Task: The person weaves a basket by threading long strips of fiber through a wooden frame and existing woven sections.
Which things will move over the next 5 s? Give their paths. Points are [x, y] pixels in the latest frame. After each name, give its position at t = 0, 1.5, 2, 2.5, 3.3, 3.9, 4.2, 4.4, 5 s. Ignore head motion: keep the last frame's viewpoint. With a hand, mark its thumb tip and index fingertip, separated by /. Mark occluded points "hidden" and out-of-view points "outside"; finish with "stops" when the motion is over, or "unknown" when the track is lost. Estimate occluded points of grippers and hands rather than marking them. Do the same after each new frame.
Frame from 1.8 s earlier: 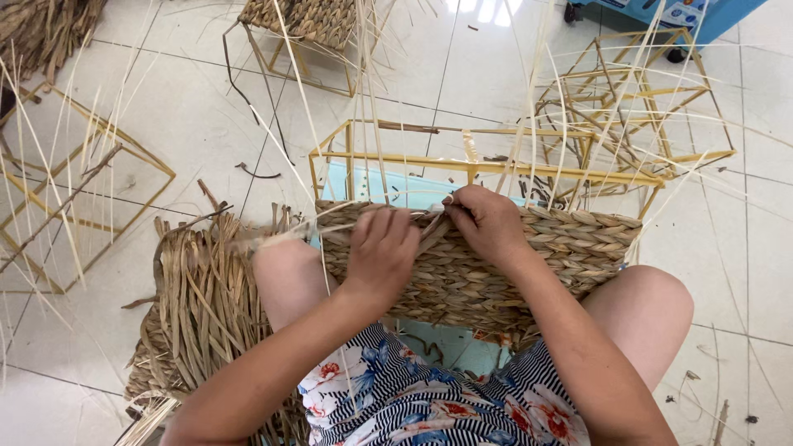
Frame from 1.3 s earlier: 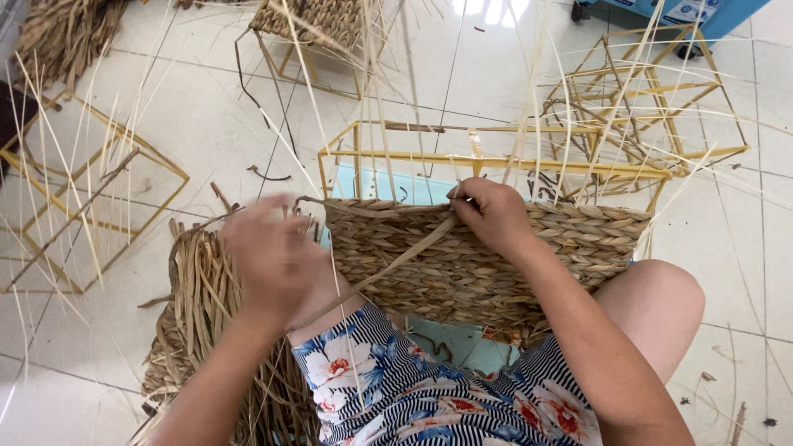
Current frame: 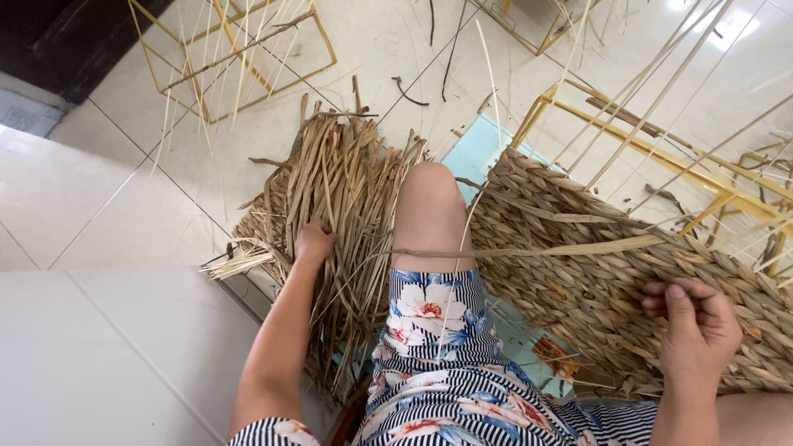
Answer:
partly woven basket on yellow frame: [626, 254] [626, 254] [626, 254] [626, 254] [650, 287] [643, 283] [643, 286] [653, 288] [647, 286]
long brown fiber strip: hidden [565, 246] [564, 277] [539, 267] [500, 231] [618, 221] [616, 218] [620, 202] [530, 207]
flat tan fiber strip: [545, 250] [545, 250] [545, 250] [545, 250] [562, 276] hidden hidden hidden [458, 313]
left hand: [340, 235]/[325, 228] [369, 208]/[374, 207] [564, 287]/[580, 268] [591, 267]/[596, 259] [623, 234]/[631, 228] [596, 220]/[604, 217] [592, 211]/[594, 211] [612, 202]/[619, 195] [625, 224]/[633, 229]
right hand: [676, 287]/[670, 288] [791, 315]/[789, 312] [604, 299]/[615, 281] [620, 294]/[622, 275] [646, 251]/[650, 243] [650, 224]/[655, 224] [636, 226]/[647, 218] [626, 219]/[633, 215] [621, 223]/[630, 212]

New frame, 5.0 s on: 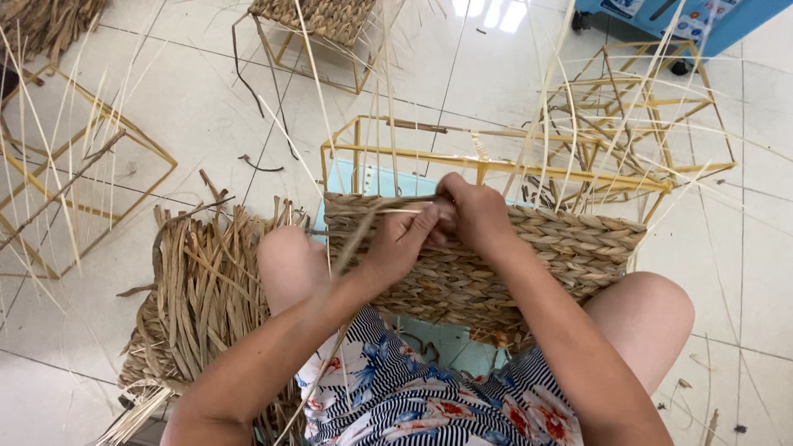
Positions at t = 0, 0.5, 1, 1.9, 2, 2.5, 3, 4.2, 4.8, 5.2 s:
partly woven basket on yellow frame: [483, 244] [486, 243] [482, 247] [484, 250] [483, 240] [482, 242] [489, 244] [511, 245] [527, 257] [510, 258]
long brown fiber strip: [365, 223] [332, 246] [305, 236] [304, 195] [326, 206] [303, 237] [409, 200] [353, 248] [341, 203] [425, 199]
flat tan fiber strip: [335, 347] [369, 291] [422, 210] [347, 268] [358, 260] [411, 223] hidden [403, 150] [431, 206] hidden
left hand: [432, 207]/[447, 206] [414, 224]/[404, 206] [397, 211]/[398, 204] [428, 218]/[429, 224] [428, 224]/[425, 217] [396, 209]/[400, 203] [384, 206]/[391, 194] [438, 210]/[443, 196] [416, 216]/[416, 204] [410, 195]/[407, 190]
right hand: [443, 203]/[446, 192] [440, 191]/[439, 188] [438, 190]/[450, 181] [428, 207]/[433, 199] [423, 211]/[424, 199] [430, 187]/[427, 185] [434, 187]/[433, 185] [444, 193]/[453, 183] [456, 195]/[456, 190] [448, 199]/[457, 189]

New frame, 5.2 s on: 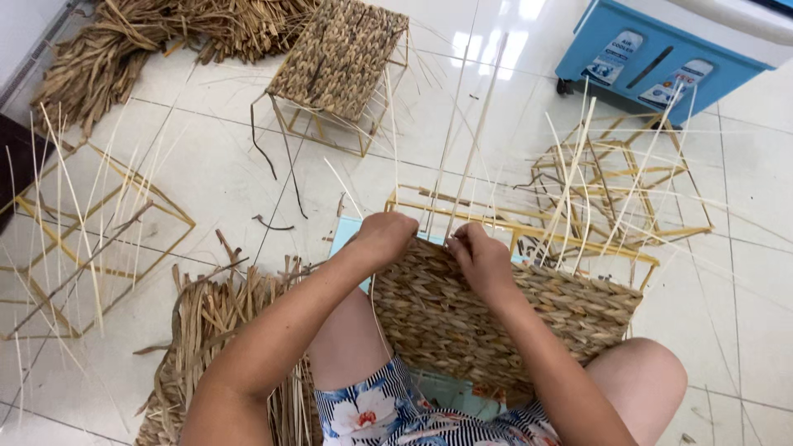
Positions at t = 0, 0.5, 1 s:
long brown fiber strip: [424, 244] [347, 223] [373, 253]
right hand: [445, 243]/[453, 234] [437, 243]/[441, 239] [425, 242]/[428, 238]

